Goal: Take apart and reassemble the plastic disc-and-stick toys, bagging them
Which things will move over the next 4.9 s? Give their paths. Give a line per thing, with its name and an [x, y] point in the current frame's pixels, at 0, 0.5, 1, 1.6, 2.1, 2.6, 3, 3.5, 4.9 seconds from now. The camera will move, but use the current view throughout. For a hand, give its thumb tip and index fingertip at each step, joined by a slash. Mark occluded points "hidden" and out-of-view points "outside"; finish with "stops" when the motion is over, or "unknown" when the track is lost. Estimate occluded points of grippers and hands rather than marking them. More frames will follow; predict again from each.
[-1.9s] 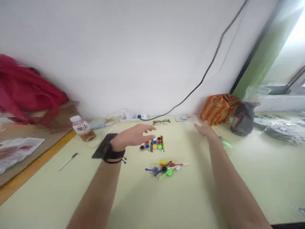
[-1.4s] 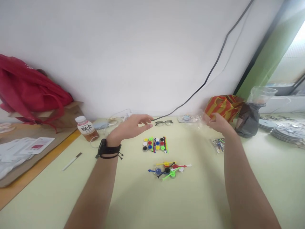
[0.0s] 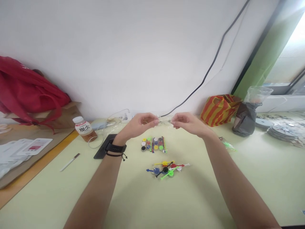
clear plastic zip bag: [164, 132] [167, 143] [165, 138] [160, 129] [160, 125] [160, 132] [159, 134] [160, 143] [152, 134]
yellow disc-and-stick spinner: [165, 163] [165, 163] [165, 163] [165, 163] [165, 163] [165, 163] [165, 163] [165, 163] [170, 160]
left hand: [160, 123]/[159, 123] [160, 131]/[159, 132] [159, 133]/[160, 131] [150, 124]/[147, 123] [151, 120]/[155, 120] [152, 120]/[164, 125] [151, 123]/[163, 131] [163, 153]/[175, 144] [151, 135]/[155, 127]
right hand: [172, 125]/[172, 126] [173, 134]/[174, 135] [172, 130]/[175, 134] [170, 131]/[172, 130] [175, 120]/[168, 124] [182, 132]/[159, 130] [190, 141]/[158, 132] [179, 169]/[153, 151] [167, 158]/[159, 158]

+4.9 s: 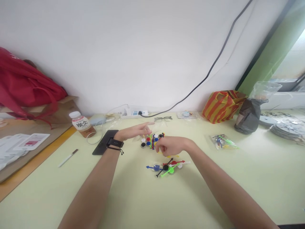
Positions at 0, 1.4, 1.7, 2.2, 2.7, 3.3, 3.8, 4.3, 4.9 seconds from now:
clear plastic zip bag: [152, 130] [158, 131] [158, 130] [155, 130] [156, 130] [154, 131] [155, 131] [156, 132] [158, 133]
yellow disc-and-stick spinner: [170, 156] [179, 115] [169, 124] [151, 134] [151, 134] hidden hidden [150, 136] [152, 137]
blue disc-and-stick spinner: [156, 167] [156, 167] [156, 167] [156, 167] [155, 169] [143, 151] [151, 134] [179, 111] [170, 128]
left hand: [150, 132]/[155, 123] [156, 129]/[164, 130] [156, 128]/[165, 128] [151, 125]/[160, 126] [149, 122]/[160, 126] [150, 122]/[161, 129] [150, 122]/[154, 138] [150, 122]/[161, 131] [154, 123]/[165, 130]
right hand: [167, 155]/[158, 155] [182, 106]/[184, 108] [172, 116]/[174, 117] [177, 137]/[176, 139] [156, 172]/[159, 169] [143, 152]/[148, 151] [151, 128]/[156, 133] [182, 112]/[181, 111] [175, 127]/[176, 123]

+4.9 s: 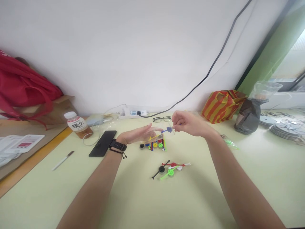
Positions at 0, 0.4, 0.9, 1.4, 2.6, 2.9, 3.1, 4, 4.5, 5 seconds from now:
blue disc-and-stick spinner: [169, 129] [166, 129] [163, 130] [158, 133] [154, 137] [153, 137] [153, 137] [154, 137] [154, 136] [156, 136]
black disc-and-stick spinner: [162, 169] [162, 169] [162, 169] [162, 169] [162, 169] [156, 179] [152, 174] [173, 121] [165, 125] [153, 133]
right hand: [175, 128]/[176, 124] [171, 125]/[173, 125] [170, 123]/[169, 123] [166, 126]/[168, 124] [164, 165]/[158, 167] [160, 181]/[152, 181] [158, 175]/[151, 178] [177, 113]/[181, 113] [170, 119]/[173, 118] [162, 124]/[162, 128]

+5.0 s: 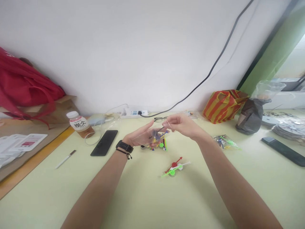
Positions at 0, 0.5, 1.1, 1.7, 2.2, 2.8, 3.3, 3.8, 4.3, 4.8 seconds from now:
clear plastic zip bag: [158, 135] [159, 135] [156, 131] [154, 123] [156, 127] [159, 132] [160, 133] [159, 134] [161, 133] [150, 115]
yellow disc-and-stick spinner: [153, 139] [153, 139] [153, 135] [153, 127] [154, 131] [154, 136] [154, 137] [155, 138] [156, 138] [149, 120]
blue disc-and-stick spinner: [158, 136] [156, 136] [155, 132] [154, 125] [155, 129] [157, 134] [157, 135] [160, 135] [161, 135] [163, 134]
black disc-and-stick spinner: [155, 133] [149, 139] [149, 136] [148, 131] [148, 134] [149, 137] [150, 138] hidden hidden hidden
red disc-and-stick spinner: [174, 165] [174, 165] [174, 165] [170, 158] [175, 131] [174, 121] [174, 122] [160, 131] [160, 135] [151, 116]
left hand: [155, 121]/[167, 135] [153, 120]/[166, 134] [152, 120]/[162, 130] [151, 116]/[160, 123] [152, 118]/[162, 127] [155, 121]/[166, 133] [156, 121]/[167, 133] [160, 124]/[168, 134] [157, 123]/[166, 127] [162, 125]/[159, 117]
right hand: [163, 124]/[163, 128] [174, 119]/[173, 125] [176, 154]/[173, 154] [172, 169]/[166, 168] [176, 130]/[176, 131] [186, 117]/[185, 118] [185, 118]/[183, 118] [165, 129]/[167, 128] [173, 120]/[173, 124] [177, 139]/[176, 138]

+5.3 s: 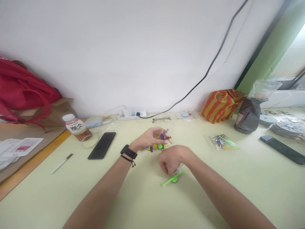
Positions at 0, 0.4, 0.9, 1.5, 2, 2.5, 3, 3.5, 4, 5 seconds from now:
clear plastic zip bag: [163, 134] [174, 141] [163, 153] [161, 150] [160, 149] [159, 148] [159, 148] [160, 148] [160, 147] [158, 145]
yellow disc-and-stick spinner: [152, 132] [156, 142] [162, 155] [158, 153] [158, 152] [157, 150] hidden hidden hidden hidden
blue disc-and-stick spinner: [163, 135] [175, 143] [164, 155] [163, 153] [162, 151] [161, 150] [161, 150] [162, 150] hidden hidden
red disc-and-stick spinner: [166, 137] [167, 146] [168, 158] [166, 155] [165, 153] [164, 151] [165, 152] [166, 153] hidden hidden
white disc-and-stick spinner: [176, 170] [178, 174] [157, 155] [163, 134] [150, 145] [151, 145] [155, 151] stops
green disc-and-stick spinner: [174, 179] [174, 179] [174, 179] [174, 179] [174, 179] [174, 179] [174, 179] [162, 202] [153, 159] [160, 134]
left hand: [169, 142]/[169, 134] [178, 149]/[180, 141] [169, 160]/[169, 155] [169, 160]/[168, 156] [169, 158]/[167, 152] [166, 155]/[163, 155] [169, 157]/[166, 152] [168, 157]/[165, 152] [168, 157]/[166, 152] [164, 152]/[160, 150]
right hand: [176, 176]/[171, 176] [172, 177]/[166, 181] [167, 145]/[162, 149] [176, 128]/[175, 129] [167, 134]/[162, 137] [162, 141]/[155, 143] [160, 137]/[167, 147] [167, 201]/[161, 207] [152, 155]/[145, 155] [165, 130]/[162, 132]

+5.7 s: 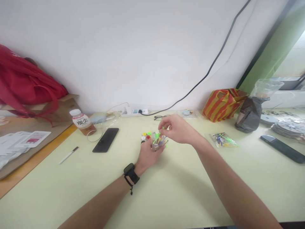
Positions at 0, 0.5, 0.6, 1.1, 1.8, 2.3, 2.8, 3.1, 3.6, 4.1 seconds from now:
clear plastic zip bag: [159, 141] [159, 140] [159, 140] [161, 142] [162, 144] [159, 144] [163, 146] [164, 148] [166, 151] [165, 154]
blue disc-and-stick spinner: hidden hidden hidden hidden hidden [156, 150] [157, 153] [158, 155] [161, 161] [160, 163]
black disc-and-stick spinner: hidden hidden hidden hidden [161, 152] [159, 151] [161, 155] [163, 158] [165, 162] [164, 165]
red disc-and-stick spinner: hidden hidden hidden hidden [166, 149] [163, 148] [166, 152] [168, 155] [170, 159] [169, 161]
green disc-and-stick spinner: [157, 136] [161, 141] [162, 142] [163, 143] [164, 143] [158, 142] [161, 145] [163, 148] [166, 151] [165, 153]
left hand: [164, 146]/[161, 144] [164, 146]/[160, 144] [164, 146]/[161, 145] [168, 147]/[167, 140] [164, 141]/[168, 136] [155, 133]/[160, 132] [158, 136]/[162, 138] [160, 138]/[165, 139] [162, 140]/[162, 138] [159, 140]/[160, 137]
right hand: [164, 131]/[161, 132] [162, 126]/[166, 134] [159, 125]/[167, 136] [157, 129]/[165, 143] [159, 132]/[167, 141] [169, 151]/[172, 156] [171, 145]/[170, 144] [173, 143]/[173, 145] [172, 141]/[173, 143] [173, 141]/[173, 139]

